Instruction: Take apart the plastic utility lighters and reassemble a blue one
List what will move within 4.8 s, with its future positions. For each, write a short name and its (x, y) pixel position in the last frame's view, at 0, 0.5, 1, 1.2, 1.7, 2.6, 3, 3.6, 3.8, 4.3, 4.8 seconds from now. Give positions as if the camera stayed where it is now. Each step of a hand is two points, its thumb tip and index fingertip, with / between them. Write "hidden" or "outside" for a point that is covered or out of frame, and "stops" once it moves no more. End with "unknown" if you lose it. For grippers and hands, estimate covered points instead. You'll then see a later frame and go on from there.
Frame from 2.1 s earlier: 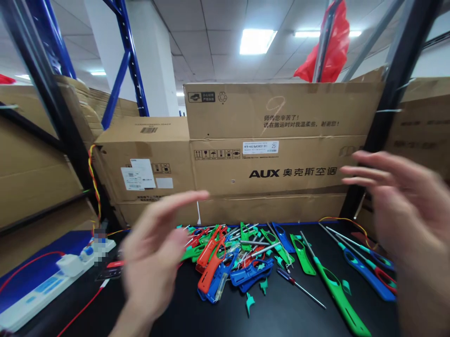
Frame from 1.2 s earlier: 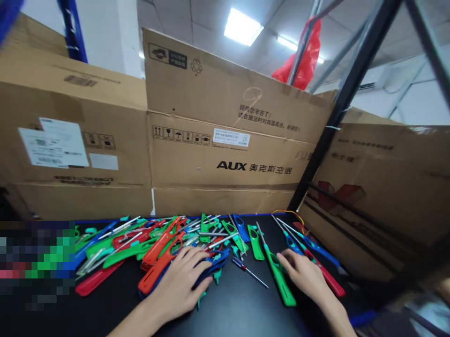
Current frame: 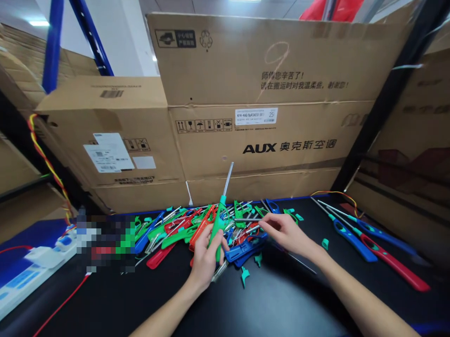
green utility lighter: (219, 222) (221, 216) (231, 229) (228, 226) (212, 226) (218, 236) (213, 233) (223, 241) (221, 239) (213, 231) (213, 230)
small screwdriver with dark blue and red handle: (299, 260) (299, 260) (290, 256) (288, 258) (242, 248) (224, 271) (226, 268) (236, 283) (234, 278) (236, 276) (235, 271)
teal plastic lighter collar: (223, 201) (227, 197) (235, 206) (222, 207) (201, 208) (211, 216) (207, 213) (218, 220) (215, 218) (206, 212) (205, 211)
left hand: (225, 229)/(222, 231) (220, 229)/(225, 228) (230, 233)/(239, 233) (231, 233)/(235, 233) (225, 228)/(222, 228) (233, 237)/(226, 240) (230, 235)/(223, 238) (238, 245)/(231, 243) (237, 244)/(229, 243) (228, 235)/(222, 237) (229, 232)/(221, 234)
right hand: (259, 223)/(264, 232) (278, 256)/(286, 254) (281, 254)/(287, 250) (281, 253)/(284, 253) (274, 238)/(278, 231) (254, 287)/(253, 280) (261, 291)/(246, 286) outside/(251, 310) (262, 333)/(247, 320) (258, 328)/(248, 315) (251, 303)/(246, 299)

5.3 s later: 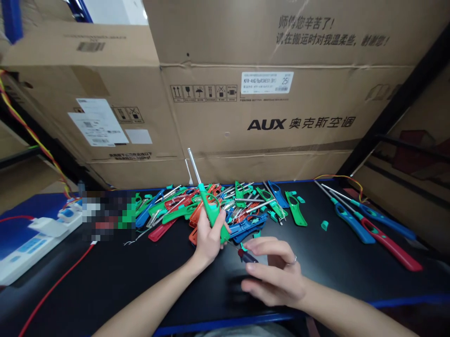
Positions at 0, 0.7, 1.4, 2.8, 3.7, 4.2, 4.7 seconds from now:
green utility lighter: (210, 208) (211, 209) (211, 207) (210, 209) (215, 209) (224, 204) (244, 218)
small screwdriver with dark blue and red handle: (243, 255) (239, 248) (243, 252) (241, 255) (258, 199) (310, 191) (311, 204)
teal plastic lighter collar: (202, 188) (204, 189) (204, 190) (202, 189) (211, 188) (224, 188) (251, 199)
left hand: (226, 210)/(218, 213) (228, 214)/(220, 214) (226, 215)/(219, 216) (225, 212)/(219, 215) (228, 215)/(224, 216) (230, 214)/(229, 222) (241, 222)/(248, 228)
right hand: (253, 274)/(245, 268) (254, 264)/(248, 259) (260, 275)/(246, 267) (253, 273)/(247, 272) (262, 204)/(258, 195) (304, 191)/(303, 191) (262, 212)/(250, 201)

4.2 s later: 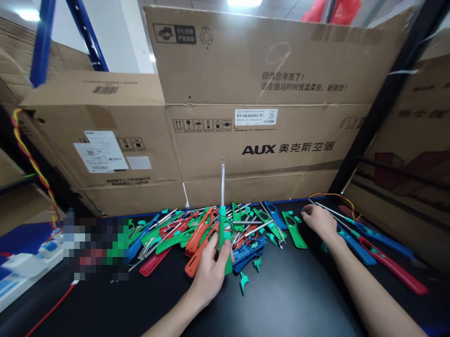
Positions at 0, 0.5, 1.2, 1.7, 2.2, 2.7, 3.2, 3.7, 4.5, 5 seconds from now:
green utility lighter: (224, 229) (244, 243) (266, 228) (263, 233) (260, 240) (262, 242) (265, 245) (267, 242) (265, 237) (262, 244)
small screwdriver with dark blue and red handle: (307, 211) (309, 225) stops
teal plastic lighter collar: (223, 212) (249, 222) (282, 217) (277, 222) (273, 229) (278, 237) (282, 245) (282, 236) (281, 232) (276, 238)
left hand: (230, 240)/(229, 248) (242, 248)/(249, 255) (235, 254)/(238, 244) (231, 253)/(232, 257) (227, 261)/(231, 263) (224, 250)/(228, 253) (225, 239)/(226, 240) (221, 244)/(232, 243) (223, 243)/(226, 244) (225, 248)/(227, 250)
right hand: (302, 211)/(301, 211) (262, 236)/(249, 225) (269, 236)/(259, 222) (261, 246)/(254, 228) (256, 259)/(251, 237) (254, 262)/(249, 233) (252, 263)/(253, 236) (259, 255)/(255, 224) (257, 252)/(254, 225) (254, 263)/(250, 239)

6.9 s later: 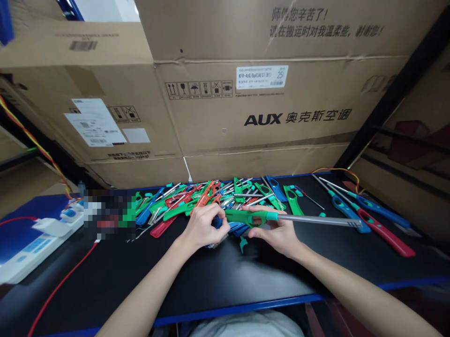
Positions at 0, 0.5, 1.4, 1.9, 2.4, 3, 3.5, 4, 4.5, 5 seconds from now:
green utility lighter: (257, 218) (258, 218) (262, 211) (261, 211) (260, 209) (268, 200) (268, 200) (251, 212) (252, 225) (248, 224)
teal plastic lighter collar: (272, 216) (274, 215) (278, 207) (277, 209) (276, 208) (284, 197) (279, 186) (263, 205) (278, 199) (292, 194)
left hand: (223, 218)/(223, 222) (224, 216)/(222, 221) (224, 211)/(225, 214) (227, 206)/(223, 212) (227, 206)/(222, 214) (187, 197)/(188, 201) (189, 208)/(186, 209) (240, 228)/(241, 211) (247, 229)/(236, 245) (244, 225)/(234, 241)
right hand: (247, 236)/(246, 212) (249, 233)/(247, 210) (253, 225)/(251, 201) (250, 223)/(252, 200) (249, 221)/(252, 200) (259, 210)/(262, 194) (266, 198)/(261, 194) (251, 217)/(243, 209) (255, 207)/(269, 224) (287, 178)/(299, 195)

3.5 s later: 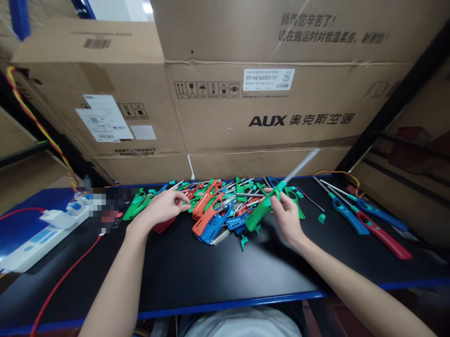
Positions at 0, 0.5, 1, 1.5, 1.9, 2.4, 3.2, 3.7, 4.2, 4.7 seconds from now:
green utility lighter: (269, 200) (253, 211) (254, 224) (250, 223) (248, 219) (240, 220) (231, 222) (230, 226) (226, 222) (224, 223)
teal plastic lighter collar: (281, 186) (265, 204) (280, 199) (293, 194) (293, 191) (292, 195) (291, 201) (288, 205) (285, 209) (283, 211)
left hand: (192, 206)/(188, 207) (242, 226)/(244, 210) (249, 227)/(238, 242) (246, 223)/(236, 239) (245, 221)/(231, 234) (235, 221)/(222, 232) (234, 221)/(236, 218) (245, 236)/(244, 223) (239, 226)/(245, 218) (240, 224)/(241, 223)
right hand: (269, 198)/(263, 194) (254, 215)/(245, 208) (257, 206)/(271, 223) (289, 179)/(300, 197) (285, 180)/(302, 196) (287, 183)/(297, 201) (281, 208)/(278, 207) (277, 212)/(272, 210) (273, 215)/(270, 212) (272, 218)/(268, 213)

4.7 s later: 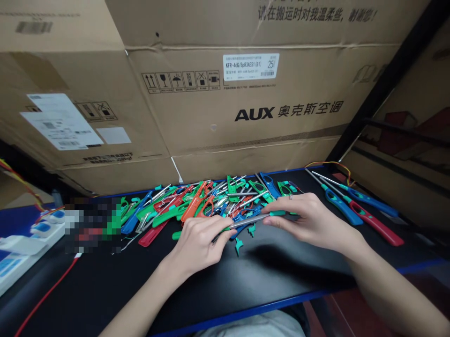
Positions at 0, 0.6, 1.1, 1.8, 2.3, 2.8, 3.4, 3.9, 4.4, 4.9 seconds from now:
green utility lighter: (214, 230) (216, 248) (206, 247) (210, 241) (210, 241) (217, 242) (170, 234) (223, 217) (231, 217) (231, 219)
left hand: (233, 231)/(233, 228) (233, 246)/(236, 248) (223, 246)/(227, 242) (224, 245)/(227, 238) (236, 240)/(236, 232) (236, 240)/(227, 244) (184, 226)/(175, 239) (241, 208)/(237, 219) (242, 223)/(240, 226) (242, 220)/(241, 217)
right hand: (266, 223)/(261, 216) (273, 227)/(267, 227) (264, 219)/(261, 224) (265, 216)/(264, 222) (261, 216)/(261, 221) (264, 225)/(262, 226) (277, 183)/(272, 180) (242, 195)/(235, 195) (260, 186)/(253, 186) (258, 191)/(254, 188)

